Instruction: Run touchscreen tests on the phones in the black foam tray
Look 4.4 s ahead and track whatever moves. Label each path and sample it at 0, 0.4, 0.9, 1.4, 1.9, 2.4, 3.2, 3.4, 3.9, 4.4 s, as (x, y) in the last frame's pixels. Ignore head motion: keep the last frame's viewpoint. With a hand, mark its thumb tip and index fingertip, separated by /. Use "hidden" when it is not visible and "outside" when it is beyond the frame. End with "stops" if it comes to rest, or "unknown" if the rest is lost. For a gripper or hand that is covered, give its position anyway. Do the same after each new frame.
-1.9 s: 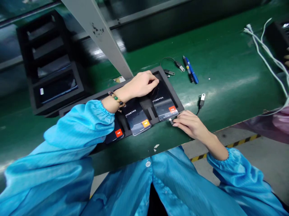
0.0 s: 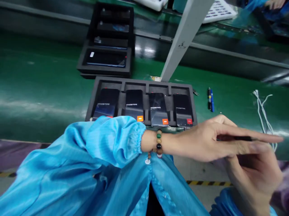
short black USB adapter cable: (237, 139) (197, 158) (165, 133) (165, 133) (166, 134) (164, 133) (168, 137) stops
short black USB adapter cable: (196, 93) (196, 93) (196, 93) (196, 93) (196, 93) (196, 93) (195, 83) (179, 80) (163, 101) (131, 141)
left hand: (274, 160)/(286, 146) (185, 109)/(182, 109) (165, 93)/(157, 96) (166, 91)/(157, 95) (166, 90)/(156, 95) (167, 93)/(158, 97) (152, 81)/(142, 90) (149, 78)/(139, 87) (138, 80)/(136, 86) (140, 97)/(140, 93)
right hand: (218, 149)/(231, 142) (192, 160)/(186, 153) (163, 136)/(161, 136) (164, 136)/(160, 133) (166, 134)/(162, 132) (164, 133)/(161, 132) (194, 84)/(192, 82) (181, 83)/(181, 78) unknown

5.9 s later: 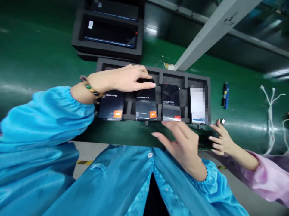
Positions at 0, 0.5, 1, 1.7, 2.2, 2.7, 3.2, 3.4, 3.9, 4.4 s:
left hand: (156, 87)/(154, 82) (72, 26)/(93, 34) (75, 35)/(83, 40) (91, 44)/(88, 48) (100, 53)/(91, 47) (100, 53)/(90, 50) (101, 52)/(90, 48) (100, 54)/(91, 47) (100, 55)/(93, 46) (121, 59)/(121, 62)
right hand: (158, 130)/(161, 127) (173, 119)/(175, 111) (183, 125)/(177, 118) (186, 134)/(181, 121) (171, 127)/(171, 115) (188, 124)/(184, 117) (185, 116)/(181, 107) (188, 114)/(183, 106) (183, 118)/(182, 116) (170, 127)/(171, 130)

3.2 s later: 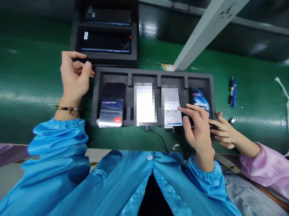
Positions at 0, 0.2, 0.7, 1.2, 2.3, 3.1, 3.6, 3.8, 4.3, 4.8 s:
short black USB adapter cable: (174, 131) (174, 131) (174, 131) (174, 131) (174, 132) (176, 130) (176, 132) (173, 138) (119, 134) (119, 131)
left hand: (94, 62)/(84, 59) (93, 64)/(84, 58) (94, 65)/(86, 57) (111, 68)/(113, 70) (128, 81)/(132, 77) (169, 86)/(171, 83) (167, 88)/(170, 84) (169, 88)/(171, 84) (109, 81)/(116, 83) (109, 82)/(117, 86)
right hand: (184, 118)/(179, 109) (187, 117)/(181, 108) (183, 121)/(182, 119) (169, 131)/(172, 133) (169, 132)/(172, 135) (170, 132)/(173, 131) (171, 129)/(172, 134) (167, 138)/(170, 146) (115, 140)/(123, 140) (115, 137)/(124, 139)

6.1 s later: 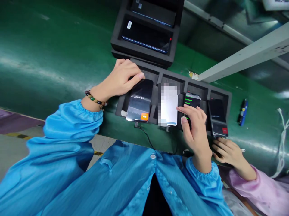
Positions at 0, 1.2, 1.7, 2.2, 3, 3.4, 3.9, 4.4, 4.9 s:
short black USB adapter cable: (172, 133) (172, 133) (172, 133) (168, 132) (179, 141) stops
left hand: (145, 75)/(144, 81) (144, 75)/(146, 76) (144, 75)/(147, 73) (144, 76)/(146, 75) (143, 78)/(146, 75) (142, 78)/(146, 75) (145, 101)/(151, 80) (141, 75)/(144, 67) (145, 80)/(146, 66)
right hand: (183, 119)/(179, 109) (189, 114)/(180, 107) (201, 125)/(200, 124) (163, 134)/(168, 130) (134, 131)/(139, 121) (146, 121)/(152, 105) (205, 117)/(212, 104) unknown

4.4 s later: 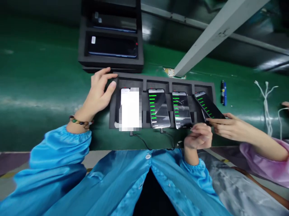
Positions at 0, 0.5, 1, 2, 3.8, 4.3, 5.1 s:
short black USB adapter cable: (172, 138) (172, 138) (172, 138) (175, 129) (233, 106) stops
left hand: (116, 85)/(118, 76) (122, 88)/(121, 74) (122, 85)/(121, 72) (135, 126)/(139, 123) (133, 118)/(142, 111) (129, 99)/(133, 89) (117, 99)/(116, 107)

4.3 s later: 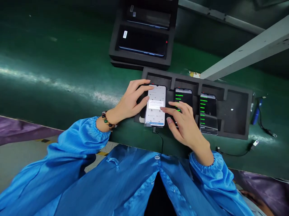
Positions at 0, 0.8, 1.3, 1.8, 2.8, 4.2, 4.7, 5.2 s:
black foam tray with phones: (195, 104) (195, 104) (195, 104) (195, 104) (195, 104) (205, 115) (202, 121) (266, 142)
short black USB adapter cable: (162, 140) (162, 140) (165, 143) (167, 144) (168, 149) (126, 139) (133, 139) (197, 148)
left hand: (150, 99)/(154, 89) (139, 97)/(136, 104) (157, 138)/(160, 132) (157, 128)/(161, 132) (158, 127)/(157, 131) (123, 93)/(120, 103) (128, 100)/(138, 104) (220, 115)/(191, 112)
right hand: (169, 119)/(160, 110) (199, 138)/(198, 138) (252, 91)/(250, 85) (248, 89)/(242, 86) (257, 88)/(242, 85) (249, 108)/(241, 116) (247, 126)/(244, 120) outside

